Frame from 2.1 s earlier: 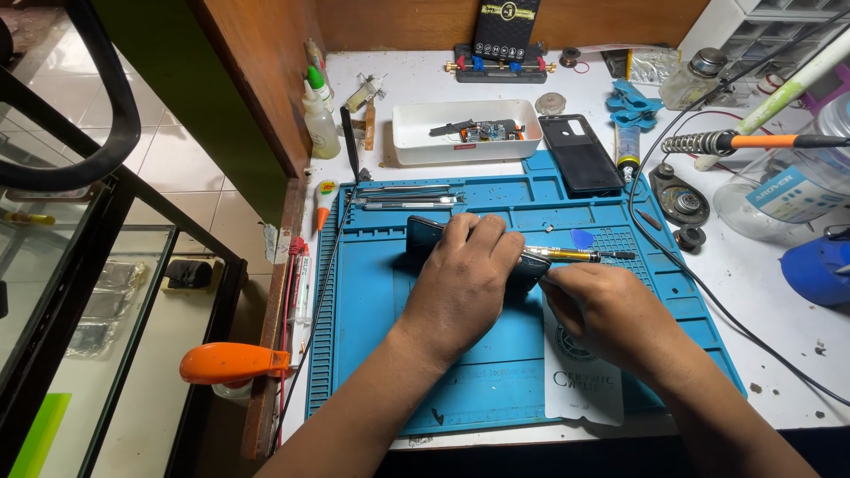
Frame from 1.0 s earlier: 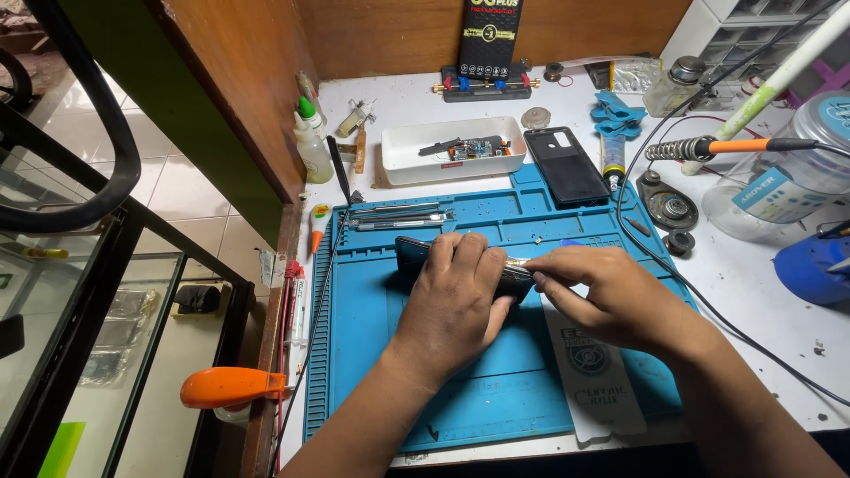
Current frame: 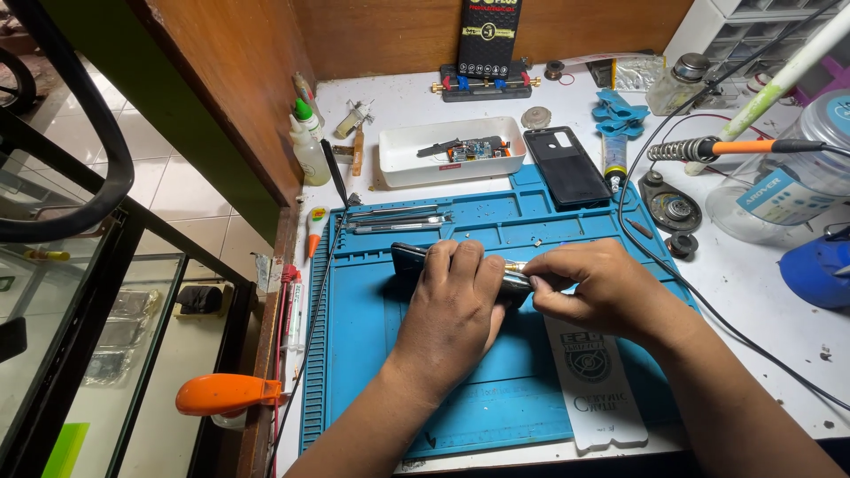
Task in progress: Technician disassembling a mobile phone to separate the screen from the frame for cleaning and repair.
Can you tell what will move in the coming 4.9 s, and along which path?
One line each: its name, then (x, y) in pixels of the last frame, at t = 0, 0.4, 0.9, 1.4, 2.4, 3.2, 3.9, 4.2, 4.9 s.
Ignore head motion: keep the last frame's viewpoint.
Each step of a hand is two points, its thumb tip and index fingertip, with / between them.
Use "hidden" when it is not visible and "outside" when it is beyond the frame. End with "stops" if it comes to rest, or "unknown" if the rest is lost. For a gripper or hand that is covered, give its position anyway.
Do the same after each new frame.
phone display panel with orange flex cable: (464, 276) (463, 276) (462, 286) (459, 303) (458, 306) stops
phone mid-frame with battery: (465, 263) (465, 262) (463, 278) (462, 294) stops
left hand: (493, 301)/(496, 270) (484, 294)/(492, 271) (476, 280)/(484, 298) (483, 303)/(487, 305) (478, 305)/(484, 315) (490, 306)/(494, 306) (487, 307)/(491, 310) stops
right hand: (533, 276)/(524, 278) (531, 277)/(525, 278) (539, 298)/(530, 296) (527, 323)/(528, 313) (528, 330)/(519, 310) (532, 325)/(518, 308) (531, 328)/(519, 312) (529, 325)/(520, 311) (541, 328)/(530, 311)

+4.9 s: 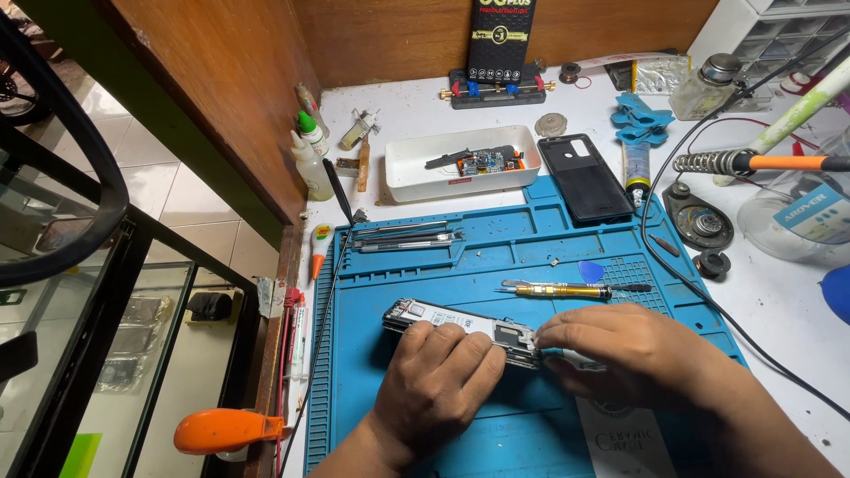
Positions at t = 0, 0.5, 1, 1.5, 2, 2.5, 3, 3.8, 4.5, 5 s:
phone display panel with orange flex cable: (461, 345) (467, 343) (461, 340) (460, 344) (460, 347) (468, 339) (508, 349) (498, 357) (509, 349) (503, 374)
phone mid-frame with battery: (462, 328) (470, 325) (466, 319) (465, 320) (464, 322) (472, 323) (512, 330) (507, 338) (527, 324) (523, 344)
left hand: (492, 351)/(497, 353) (492, 347)/(493, 361) (491, 347)/(497, 351) (495, 345)/(494, 356) (495, 349)/(494, 361) (481, 352)/(496, 344) (461, 324)/(459, 328) (488, 351)/(491, 353) (504, 357)/(492, 346) (475, 364)/(464, 371)
right hand: (556, 365)/(543, 347) (554, 367)/(521, 351) (552, 365)/(523, 340) (545, 361)/(525, 337) (545, 356)/(529, 332) (550, 349)/(531, 334) (585, 360)/(558, 338) (505, 361)/(517, 359) (523, 341)/(542, 354) (520, 365)/(516, 356)

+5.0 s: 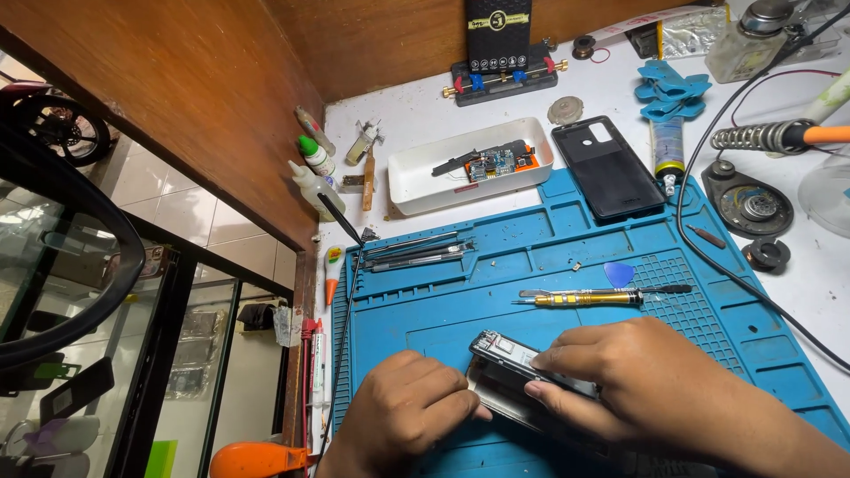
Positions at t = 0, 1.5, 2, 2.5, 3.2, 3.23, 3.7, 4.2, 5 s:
phone display panel with orange flex cable: (518, 405) (540, 416) (553, 448) (545, 477) (538, 477) (538, 477) (540, 477) (539, 469) (569, 475)
phone mid-frame with battery: (538, 370) (548, 364) (555, 386) (553, 433) (549, 431) (548, 431) (550, 430) (549, 424) (574, 429)
left hand: (485, 397)/(474, 405) (473, 346)/(481, 321) (478, 377)/(503, 363) (463, 437)/(507, 435) (486, 432)/(501, 428) (486, 432)/(500, 427) (493, 450)/(510, 419) (497, 424)/(510, 404) (494, 398)/(504, 374)
right hand: (536, 393)/(535, 380) (545, 376)/(545, 373) (556, 404)/(551, 396) outside/(559, 457) (564, 474)/(571, 449) (564, 475)/(572, 449) (563, 471)/(569, 449) (562, 463)/(564, 442) outside/(584, 453)

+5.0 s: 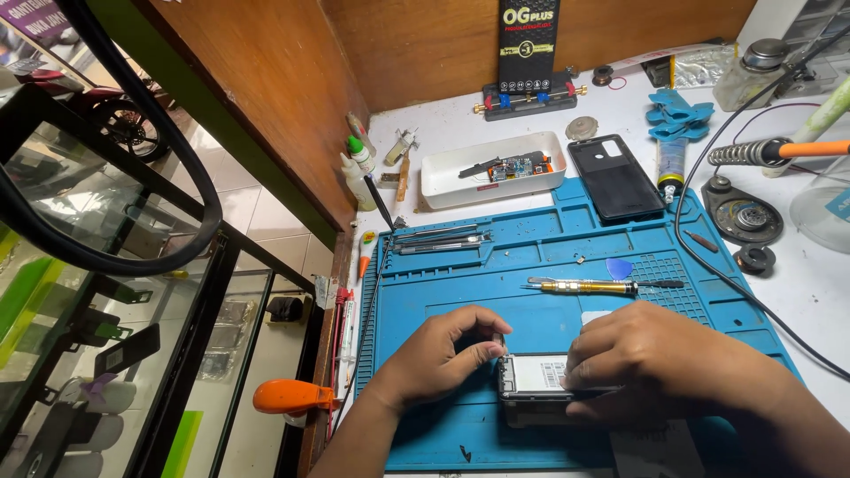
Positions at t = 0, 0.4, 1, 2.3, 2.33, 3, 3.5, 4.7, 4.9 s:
phone display panel with orange flex cable: (558, 413) (562, 415) (562, 411) (501, 332) (496, 333) (486, 347) (468, 330) (449, 271) (425, 262)
phone mid-frame with battery: (564, 376) (568, 377) (569, 374) (572, 306) (571, 312) (579, 359) (551, 311) (638, 239) (698, 196)
left hand: (499, 349)/(509, 333) (507, 372)/(506, 355) (498, 383)/(512, 361) (493, 282)/(496, 276) (492, 282)/(497, 278) (511, 299)/(517, 298) (477, 273)/(481, 269) (454, 267)/(450, 240) (429, 256)/(414, 239)
right hand: (569, 413)/(571, 394) (572, 411)/(576, 393) (572, 405)/(573, 387) (591, 292)/(587, 282) (588, 295)/(584, 289) (574, 304)/(608, 333) (546, 340)/(547, 344) (635, 252)/(637, 272) (679, 223)/(664, 215)

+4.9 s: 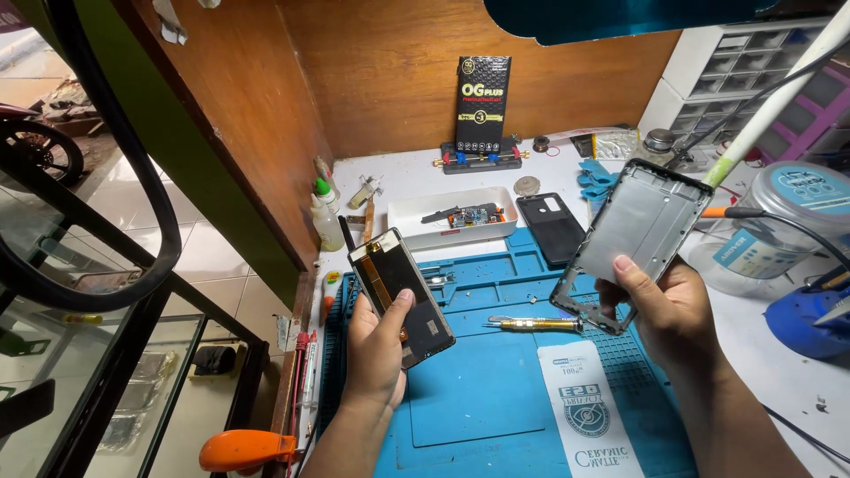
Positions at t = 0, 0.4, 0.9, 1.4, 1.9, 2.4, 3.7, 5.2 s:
phone display panel with orange flex cable: (401, 299) (412, 300) (411, 301) (422, 304) (449, 315) (474, 321) (494, 352) (494, 384)
phone mid-frame with battery: (632, 243) (532, 217) (480, 163) (516, 211) (451, 207) (450, 216) stops
left hand: (407, 292)/(389, 277) (404, 291)/(405, 283) (400, 292)/(403, 279) (414, 297)/(417, 280) (424, 301)/(443, 288) (445, 313)/(471, 302) (472, 334)/(477, 324) (463, 332)/(467, 335)
right hand: (620, 265)/(607, 258) (565, 237)/(559, 208) (494, 178)/(484, 170) (522, 202)/(517, 201) (474, 182)/(451, 170) (493, 347)/(483, 290) (516, 335)/(503, 310) (504, 374)/(504, 367)

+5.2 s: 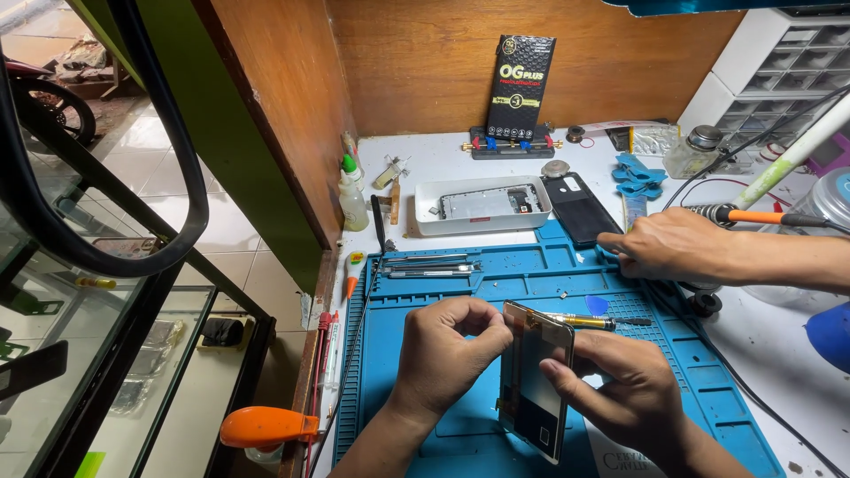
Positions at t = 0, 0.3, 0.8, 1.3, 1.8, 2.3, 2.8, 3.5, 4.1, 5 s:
phone display panel with orange flex cable: (535, 380) (541, 362) (532, 368) (527, 379) (525, 389) (544, 389) (546, 391) (516, 396) stops
left hand: (504, 324)/(508, 327) (506, 319)/(510, 316) (529, 341)/(523, 313) (516, 348)/(524, 322) (512, 335)/(516, 323) (493, 328)/(505, 312) (494, 330)/(510, 314) (521, 345)/(526, 335) (520, 347)/(528, 340) (525, 349)/(534, 340)
right hand: (546, 371)/(546, 363) (561, 346)/(550, 323) (553, 348)/(536, 323) (549, 360)/(537, 341) (543, 360)/(522, 336) (557, 343)/(531, 322) (557, 343)/(532, 324) (549, 350)/(540, 328) (545, 356)/(543, 341) (554, 354)/(552, 343)

